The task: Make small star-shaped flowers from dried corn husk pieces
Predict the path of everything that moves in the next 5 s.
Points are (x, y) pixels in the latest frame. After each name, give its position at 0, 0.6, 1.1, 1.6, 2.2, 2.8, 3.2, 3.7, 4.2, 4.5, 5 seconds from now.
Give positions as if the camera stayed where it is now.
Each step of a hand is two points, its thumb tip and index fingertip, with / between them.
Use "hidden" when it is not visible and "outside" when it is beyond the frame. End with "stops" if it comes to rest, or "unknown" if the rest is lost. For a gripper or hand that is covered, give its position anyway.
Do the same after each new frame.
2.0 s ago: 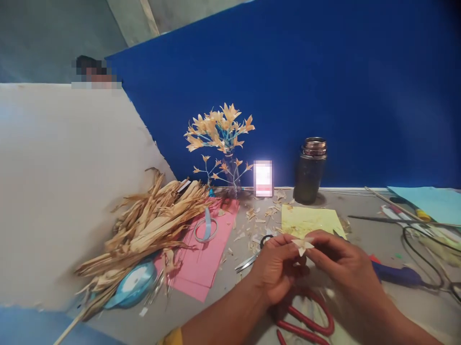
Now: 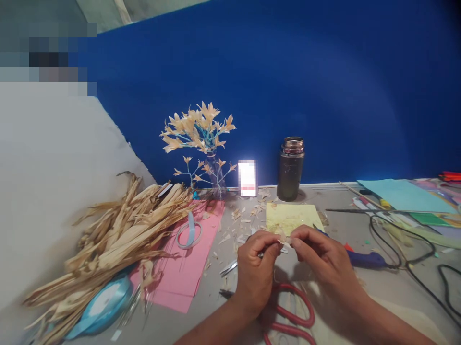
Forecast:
small star-shaped corn husk flower: (284, 242) (285, 244) (286, 245) (278, 236) (284, 251) (291, 254) (283, 243) (284, 247) (283, 243) (287, 248) (287, 250)
left hand: (279, 244)/(286, 246) (282, 246)/(289, 248) (277, 248)/(288, 253) (280, 241)/(278, 244) (291, 260)/(284, 255) (293, 255)/(290, 256) (287, 246)/(283, 251) (285, 248)/(285, 255) (288, 246)/(288, 252) (292, 253)/(285, 256) (299, 255)/(291, 258)
right hand: (291, 240)/(292, 251) (291, 237)/(296, 254) (290, 238)/(297, 256) (287, 237)/(286, 244) (285, 255)/(288, 265) (287, 257)/(299, 267) (285, 253)/(287, 256) (281, 256)/(288, 256) (290, 242)/(287, 246) (295, 234)/(291, 247) (291, 247)/(293, 251)

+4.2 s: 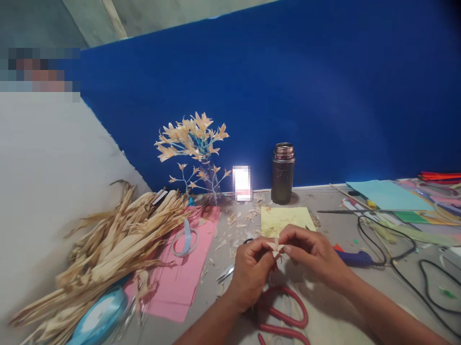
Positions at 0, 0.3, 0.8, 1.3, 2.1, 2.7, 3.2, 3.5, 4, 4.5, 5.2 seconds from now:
small star-shaped corn husk flower: (276, 247) (280, 252) (280, 253) (281, 257) (278, 254) (280, 252) (275, 246) (272, 246) (275, 245) (278, 249) (280, 248)
left hand: (281, 250)/(281, 256) (285, 256)/(279, 259) (290, 258)/(284, 261) (286, 259)/(284, 261) (283, 253)/(279, 258) (278, 254)/(282, 254) (277, 250)/(275, 254) (279, 249)/(271, 253) (283, 251)/(281, 254) (282, 252)/(280, 256) (285, 251)/(286, 258)
right hand: (282, 246)/(280, 249) (287, 237)/(284, 250) (283, 250)/(286, 254) (283, 249)/(287, 257) (285, 242)/(286, 248) (284, 245)/(288, 254) (283, 239)/(286, 253) (276, 249)/(274, 253) (275, 248)/(284, 260) (276, 256)/(280, 264) (278, 251)/(284, 259)

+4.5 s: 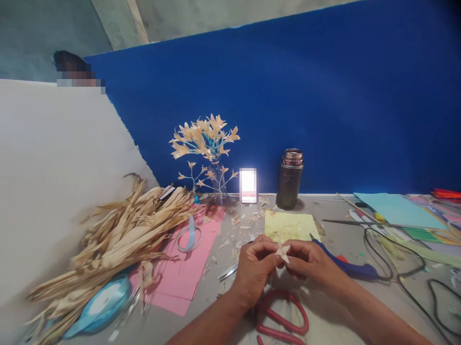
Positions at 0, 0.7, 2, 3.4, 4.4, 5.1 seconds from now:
small star-shaped corn husk flower: (283, 252) (285, 251) (282, 253) (283, 253) (290, 262) (291, 263)
left hand: (287, 255)/(284, 259) (290, 255)/(290, 262) (281, 250)/(276, 251) (281, 253)/(282, 253) (281, 259)/(286, 262) (283, 263)/(284, 268)

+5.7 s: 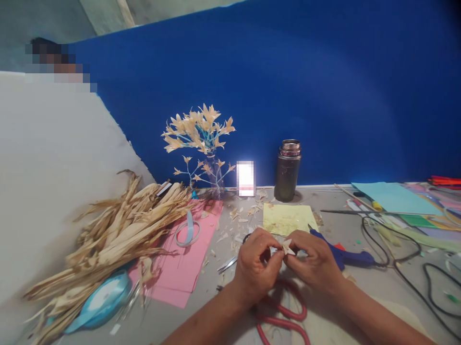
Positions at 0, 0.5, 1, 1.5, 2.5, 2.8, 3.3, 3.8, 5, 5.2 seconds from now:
small star-shaped corn husk flower: (287, 247) (285, 243) (278, 240) (280, 243) (263, 228) (255, 224) (226, 218) (232, 222) (215, 213) (216, 212)
left hand: (280, 251)/(282, 255) (278, 247)/(282, 248) (276, 242)/(278, 248) (286, 247)/(282, 250) (265, 225)/(262, 232) (259, 222)/(258, 235) (230, 218)/(225, 224) (235, 222)/(231, 227) (221, 217)/(217, 220) (221, 217)/(217, 220)
right hand: (291, 250)/(296, 262) (286, 245)/(291, 258) (281, 247)/(282, 257) (280, 247)/(288, 260) (274, 248)/(274, 258) (273, 253)/(280, 263) (279, 253)/(285, 264) (279, 246)/(288, 261) (258, 214)/(259, 217) (236, 206)/(235, 201)

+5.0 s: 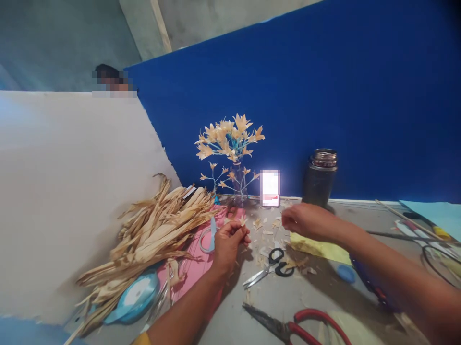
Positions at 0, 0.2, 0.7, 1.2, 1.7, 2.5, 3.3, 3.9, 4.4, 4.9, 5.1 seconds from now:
small star-shaped corn husk flower: (243, 222) (243, 220) (248, 226) (276, 255) (279, 264) (269, 247) (290, 270) (289, 277) (298, 290) (285, 267) (284, 271)
small thin corn husk strip: hidden hidden hidden (294, 265) (292, 262) (296, 266) (296, 275) (292, 272) (299, 271) (296, 264) (295, 263)
left hand: (250, 227)/(244, 229) (249, 226)/(244, 229) (254, 230)/(247, 233) (281, 257)/(273, 257) (284, 266)/(277, 268) (271, 249)/(273, 256) (286, 270)/(293, 281) (288, 271)/(291, 286) (288, 278)/(298, 292) (290, 270)/(289, 281) (290, 270)/(288, 275)
right hand: (288, 227)/(289, 231) (261, 215)/(260, 210) (262, 216)/(262, 214) (298, 268)/(303, 270) (298, 270)/(298, 274) (310, 265)/(306, 266) (295, 279)/(293, 288) (297, 278)/(294, 286) (298, 279)/(305, 292) (302, 267)/(296, 270) (299, 267)/(295, 267)

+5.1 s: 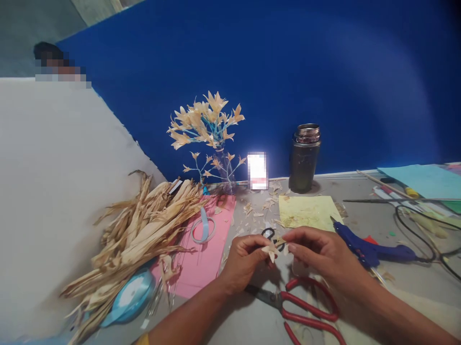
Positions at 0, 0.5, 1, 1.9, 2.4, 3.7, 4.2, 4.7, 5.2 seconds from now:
small star-shaped corn husk flower: (272, 250) (271, 241) (272, 245) (267, 241) (273, 251) (282, 261) (283, 260) (275, 245) (263, 239)
left hand: (277, 248)/(276, 253) (274, 247)/(273, 252) (276, 248)/(272, 251) (270, 245)/(268, 250) (284, 264)/(281, 254) (288, 264)/(286, 268) (289, 266)/(283, 268) (279, 251)/(276, 263) (268, 245)/(265, 250)
right hand: (285, 245)/(282, 245) (289, 244)/(284, 243) (292, 246)/(289, 249) (291, 246)/(279, 240) (277, 271)/(279, 275) (287, 269)/(289, 280) (281, 268)/(289, 278) (277, 269)/(277, 280) (280, 268)/(284, 280)

